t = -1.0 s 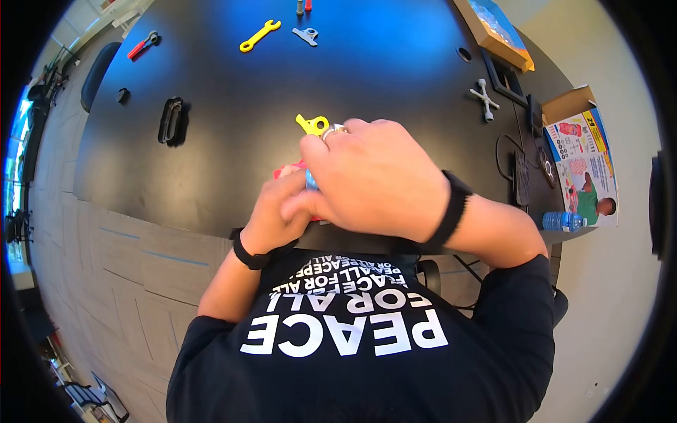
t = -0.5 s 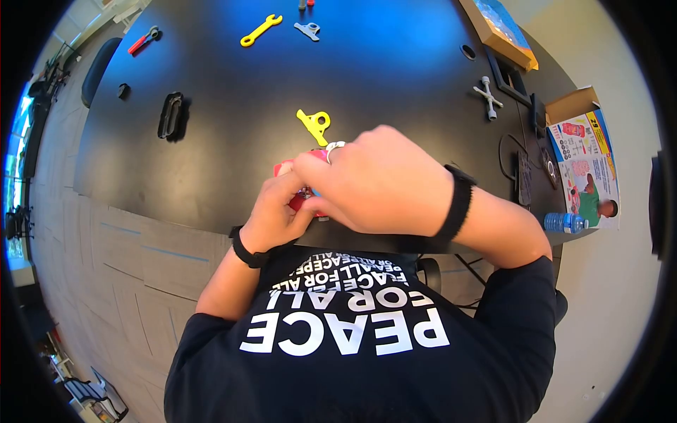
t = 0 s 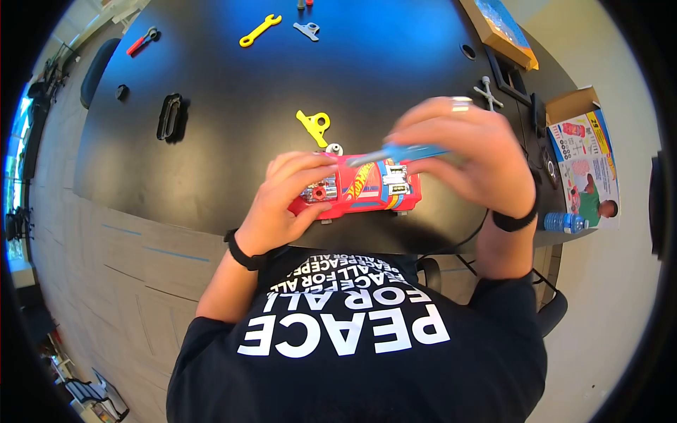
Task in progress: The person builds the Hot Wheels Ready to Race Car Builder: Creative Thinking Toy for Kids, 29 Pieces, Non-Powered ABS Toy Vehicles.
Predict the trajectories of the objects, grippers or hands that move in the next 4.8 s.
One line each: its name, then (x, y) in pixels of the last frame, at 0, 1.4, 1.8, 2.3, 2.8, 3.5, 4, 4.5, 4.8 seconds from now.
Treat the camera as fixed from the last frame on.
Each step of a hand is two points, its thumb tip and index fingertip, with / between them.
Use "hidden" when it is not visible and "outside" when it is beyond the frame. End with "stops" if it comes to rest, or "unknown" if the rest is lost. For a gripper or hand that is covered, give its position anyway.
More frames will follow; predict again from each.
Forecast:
red and yellow toy car: (354, 187) (351, 186) (348, 185) (378, 200) (333, 204) (294, 190) (324, 194) stops
blue-handled toy screwdriver: (400, 153) (439, 160) (446, 166) (446, 166) (446, 166) (446, 166) (446, 166) (446, 166) (438, 158)
flat yellow plastic part with hole: (315, 125) (312, 105) (400, 191) (468, 207) (364, 152) (282, 123) (324, 123) (332, 122) (326, 120)
wide-headed gray toy screw: (334, 150) (334, 150) (334, 150) (334, 150) (342, 142) (355, 129) (348, 134) (339, 136) (334, 133)
left hand: (328, 201)/(337, 166) (296, 114)/(308, 102) (370, 207)/(385, 174) (351, 241)/(382, 166) (311, 237)/(332, 179) (270, 208)/(295, 167) (302, 205)/(324, 164) stops
right hand: (412, 166)/(398, 136) (441, 174)/(456, 151) (407, 198)/(402, 178) (466, 209)/(477, 192) (374, 153)/(377, 133) (357, 129)/(346, 115) (349, 131)/(328, 122) (356, 143)/(383, 159) (440, 154)/(451, 144)

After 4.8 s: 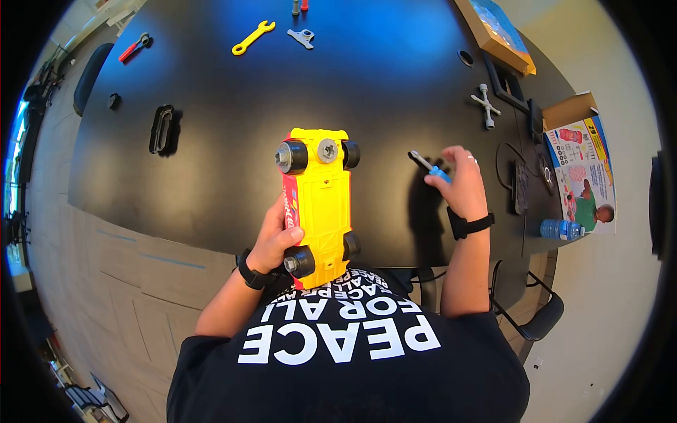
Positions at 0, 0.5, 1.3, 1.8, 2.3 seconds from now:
red and yellow toy car: (317, 208) (321, 208) (329, 212) (330, 212) (340, 209)
blue-handled toy screwdriver: (434, 170) (415, 156) (404, 171) (406, 177) (435, 184)
flat yellow plastic part with hole: (320, 139) (333, 140) (345, 146) (348, 147) (371, 159)
wide-headed gray toy screw: (328, 150) (343, 152) (354, 160) (356, 160) (380, 172)
left hand: (300, 227)/(314, 182) (309, 246)/(313, 176) (318, 259)/(318, 179) (313, 261)/(318, 177) (331, 302)/(316, 178)
right hand: (436, 166)/(447, 156) (425, 163)/(424, 147) (412, 171)/(423, 151) (402, 183)/(418, 155) (422, 194)/(434, 173)

